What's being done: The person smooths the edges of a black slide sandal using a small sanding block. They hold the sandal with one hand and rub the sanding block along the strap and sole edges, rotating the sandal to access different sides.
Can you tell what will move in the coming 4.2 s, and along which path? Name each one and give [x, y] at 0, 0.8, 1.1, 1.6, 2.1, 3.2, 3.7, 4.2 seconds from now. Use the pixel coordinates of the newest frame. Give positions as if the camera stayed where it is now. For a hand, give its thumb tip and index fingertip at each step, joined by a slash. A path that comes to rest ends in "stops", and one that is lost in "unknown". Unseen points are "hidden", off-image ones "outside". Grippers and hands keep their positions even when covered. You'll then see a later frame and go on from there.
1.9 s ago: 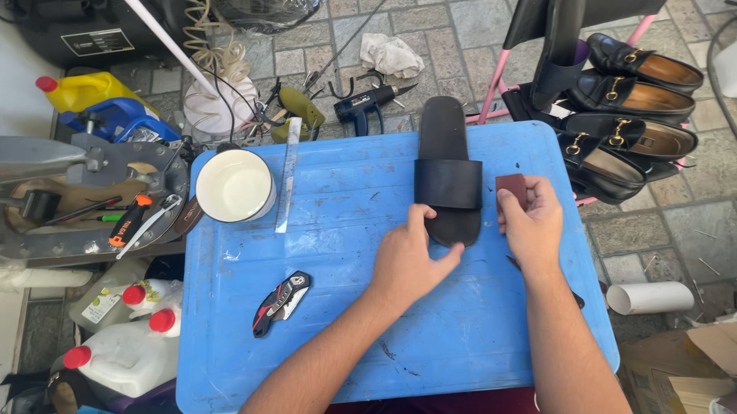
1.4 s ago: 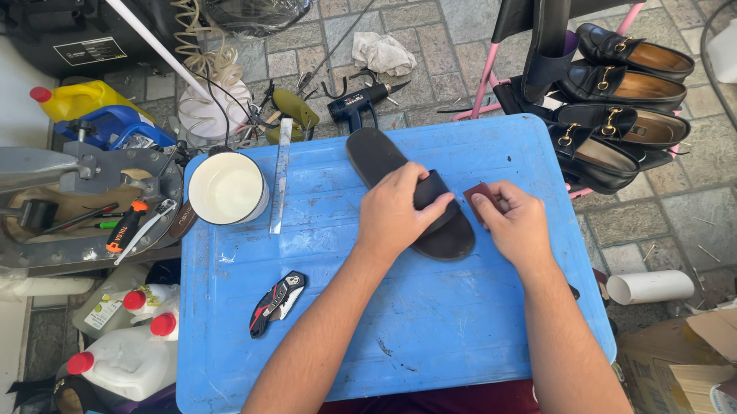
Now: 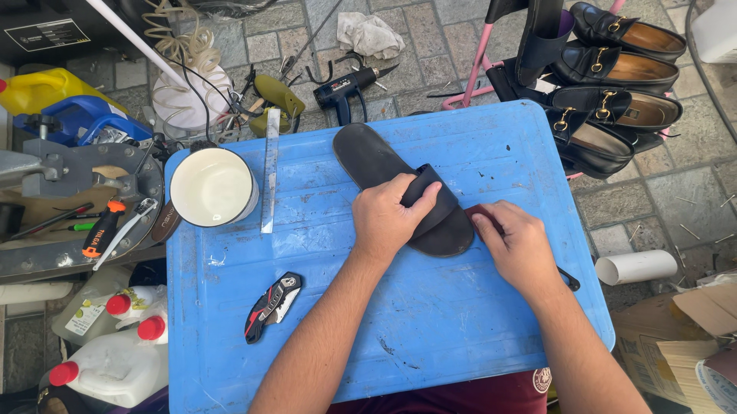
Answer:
right hand: [477, 217]/[477, 209] [470, 206]/[467, 201] stops

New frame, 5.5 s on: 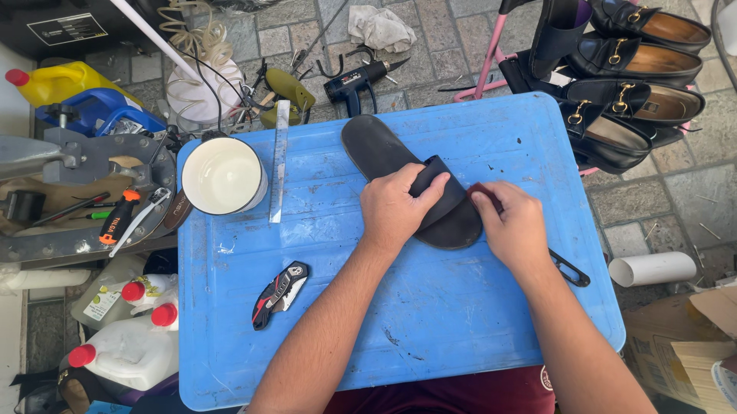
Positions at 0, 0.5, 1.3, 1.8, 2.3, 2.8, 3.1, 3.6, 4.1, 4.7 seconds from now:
black slide sandal: [411, 182] [410, 180] [407, 180] [396, 184] [383, 187] [376, 188] stops
small reddish-brown sanding block: [481, 194] [481, 196] [490, 214] [487, 205] [477, 172] [471, 184] [464, 156] [472, 177] [466, 156] [458, 147]
left hand: [447, 177]/[428, 172] [445, 175]/[425, 170] [441, 172]/[422, 172] [431, 169]/[410, 175] [442, 198]/[428, 165] [436, 191]/[420, 166] [434, 190]/[420, 167] [436, 188]/[420, 169] [435, 182]/[420, 165] [431, 180]/[417, 164]
right hand: [477, 194]/[477, 187] [476, 195]/[476, 188] [484, 214]/[484, 210] [482, 206]/[480, 210] [471, 172]/[475, 179] [466, 184]/[470, 190] [460, 156]/[469, 156] [467, 175]/[470, 182] [462, 158]/[468, 160] [455, 151]/[466, 150]

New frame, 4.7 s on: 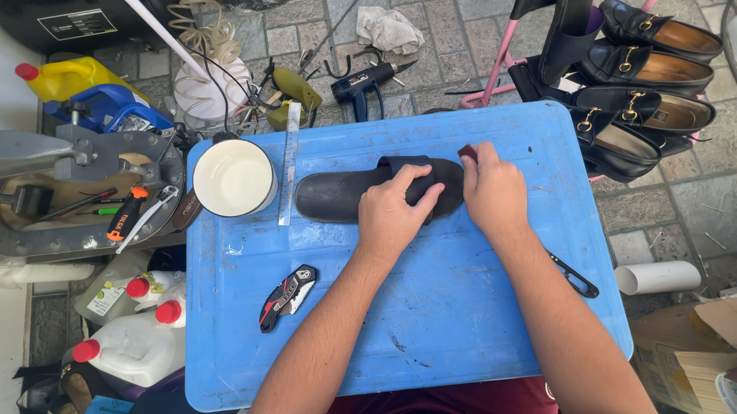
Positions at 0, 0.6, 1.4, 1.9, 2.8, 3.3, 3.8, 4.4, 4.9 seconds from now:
black slide sandal: [381, 191] [391, 191] [443, 134] [445, 133] [451, 138] stops
small reddish-brown sanding block: [468, 154] [525, 189] [515, 187] [494, 202] [478, 198] [474, 212] [471, 216] [483, 198] [470, 223]
left hand: [440, 187]/[425, 171] [441, 199]/[434, 179] [470, 223]/[481, 177] [456, 193]/[469, 158] [458, 193]/[465, 144] [455, 192]/[466, 149] [456, 192]/[464, 147] [464, 203]/[468, 151] [455, 192]/[468, 152]
right hand: [464, 158]/[475, 158] [534, 178]/[511, 187] [485, 195]/[501, 189] [462, 216]/[467, 193] [473, 203]/[475, 193] [464, 218]/[466, 205] [459, 219]/[459, 211] [471, 204]/[470, 195] [460, 228]/[460, 222]

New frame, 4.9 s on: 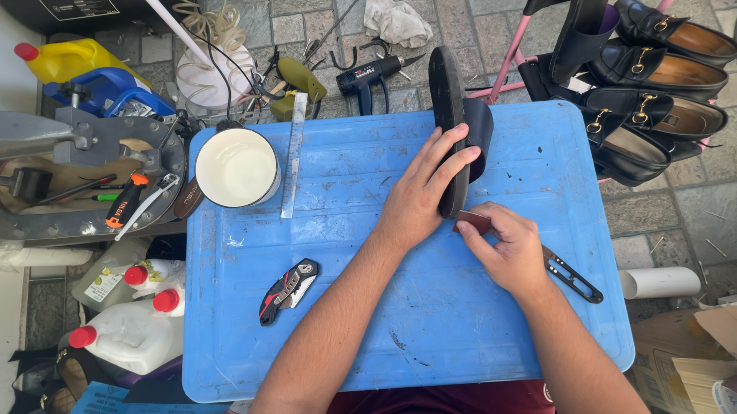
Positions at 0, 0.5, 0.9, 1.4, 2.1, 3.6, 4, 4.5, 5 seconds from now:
small reddish-brown sanding block: [473, 221] [476, 215] [484, 190] [491, 200] [491, 202] [496, 197] [474, 214] [480, 201] [476, 212]
right hand: [463, 226]/[463, 220] [465, 218]/[464, 213] [472, 196]/[468, 188] [483, 204]/[479, 200] [483, 204]/[479, 201] [497, 204]/[498, 182] [467, 225]/[472, 209] [469, 209]/[469, 198] [463, 216]/[461, 211]

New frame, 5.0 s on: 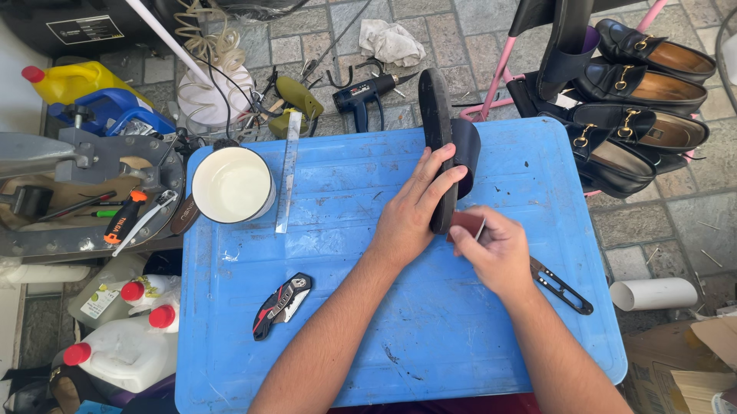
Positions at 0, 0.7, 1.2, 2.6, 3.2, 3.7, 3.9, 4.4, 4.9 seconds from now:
small reddish-brown sanding block: [466, 225] [473, 204] [473, 204] [471, 235] [477, 204] [462, 239] [482, 228] [476, 217] [474, 216]
right hand: [454, 230]/[452, 224] [463, 210]/[460, 202] [462, 210]/[459, 202] [459, 235]/[458, 232] [467, 206]/[464, 201] [454, 242]/[454, 233] [473, 229]/[472, 227] [465, 220]/[463, 215] [464, 217]/[460, 212]

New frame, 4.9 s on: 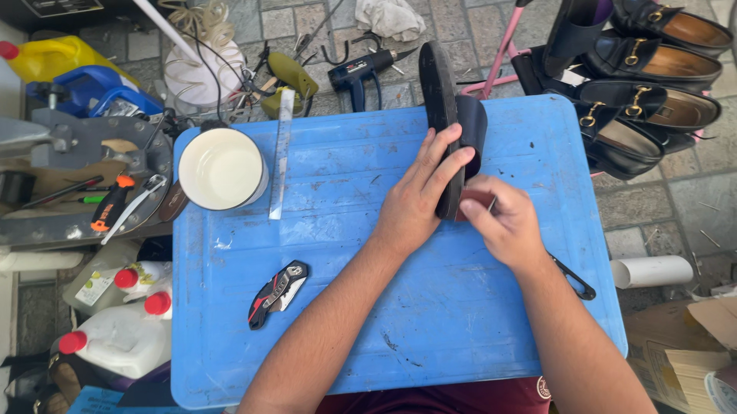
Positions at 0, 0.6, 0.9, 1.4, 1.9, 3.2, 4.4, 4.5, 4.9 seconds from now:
black slide sandal: [450, 131] [450, 132] [450, 132] [450, 134] [450, 132] [428, 154] [432, 155] [417, 172] [410, 179]
small reddish-brown sanding block: [476, 201] [476, 199] [472, 213] [479, 193] [474, 225] [505, 181] [535, 177] [540, 172] [520, 171]
left hand: [456, 193]/[468, 148] [453, 193]/[468, 150] [452, 192]/[467, 149] [456, 194]/[467, 151] [451, 192]/[462, 148] [458, 219]/[404, 184] [447, 175]/[418, 179] [453, 201]/[434, 193] [503, 309]/[460, 293]
right hand: [465, 203]/[461, 197] [465, 199]/[462, 198] [463, 214]/[458, 210] [467, 199]/[464, 194] [466, 224]/[463, 226] [501, 181]/[506, 170] [540, 167]/[532, 162] [545, 165]/[538, 162] [520, 168]/[519, 162]

